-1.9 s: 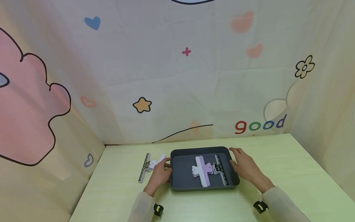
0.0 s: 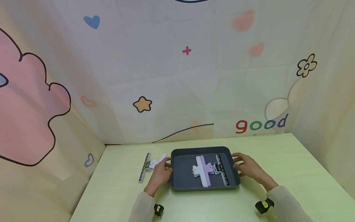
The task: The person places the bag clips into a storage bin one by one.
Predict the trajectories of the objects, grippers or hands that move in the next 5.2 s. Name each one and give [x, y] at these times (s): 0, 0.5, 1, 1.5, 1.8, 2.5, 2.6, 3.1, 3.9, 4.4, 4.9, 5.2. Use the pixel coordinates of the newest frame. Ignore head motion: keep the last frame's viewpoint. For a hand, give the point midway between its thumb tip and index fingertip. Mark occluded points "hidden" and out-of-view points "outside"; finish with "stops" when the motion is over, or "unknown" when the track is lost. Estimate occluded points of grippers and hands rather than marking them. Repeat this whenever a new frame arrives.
teal plastic bag clip: hidden hidden [159, 179] [159, 179] [159, 179] [159, 179] [159, 179] [161, 178] [160, 178] [158, 176] [159, 170] [162, 167]
left hand: [174, 159] [172, 157] [169, 156] [165, 163] [167, 167] [168, 173] [168, 173] [169, 174] [167, 173] [166, 170] [169, 166] [172, 163]

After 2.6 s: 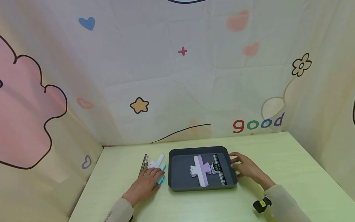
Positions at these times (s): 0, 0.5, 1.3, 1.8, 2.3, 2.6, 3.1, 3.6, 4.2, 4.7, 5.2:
teal plastic bag clip: [158, 179] [158, 179] [158, 178] [156, 176] [156, 171] [160, 168] [167, 164] [177, 164] [181, 170] [183, 173] [182, 173]
left hand: [166, 174] [167, 175] [165, 174] [164, 170] [166, 166] [170, 163] [176, 160] [186, 161] [190, 165] [190, 168] [189, 169]

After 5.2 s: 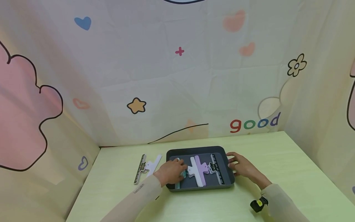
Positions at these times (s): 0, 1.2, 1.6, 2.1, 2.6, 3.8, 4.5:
left hand: [187, 169] [175, 160] [167, 159] [161, 163] [158, 169] [156, 170] [154, 165]

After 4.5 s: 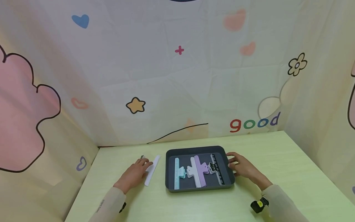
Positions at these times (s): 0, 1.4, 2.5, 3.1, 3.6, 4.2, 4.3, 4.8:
pale lavender plastic bag clip: [151, 170] [150, 170] [157, 162] [167, 157] [177, 156] [187, 158] [188, 159] [193, 166]
left hand: [153, 165] [152, 164] [159, 157] [168, 153] [178, 152] [186, 154] [186, 155] [191, 161]

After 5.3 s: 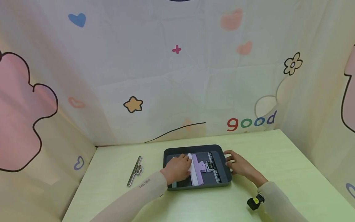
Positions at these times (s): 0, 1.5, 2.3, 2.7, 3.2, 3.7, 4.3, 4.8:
left hand: [191, 164] [177, 156] [153, 161] [145, 165] stops

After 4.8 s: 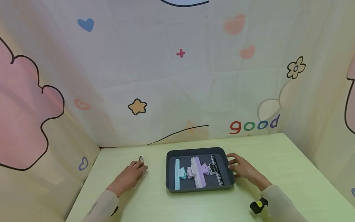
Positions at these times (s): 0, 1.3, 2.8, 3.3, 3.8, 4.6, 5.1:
silver metal bag clip: [139, 171] [147, 163] [174, 161] [175, 167] [176, 171] stops
left hand: [150, 167] [158, 161] [182, 158] [184, 163] [184, 166] stops

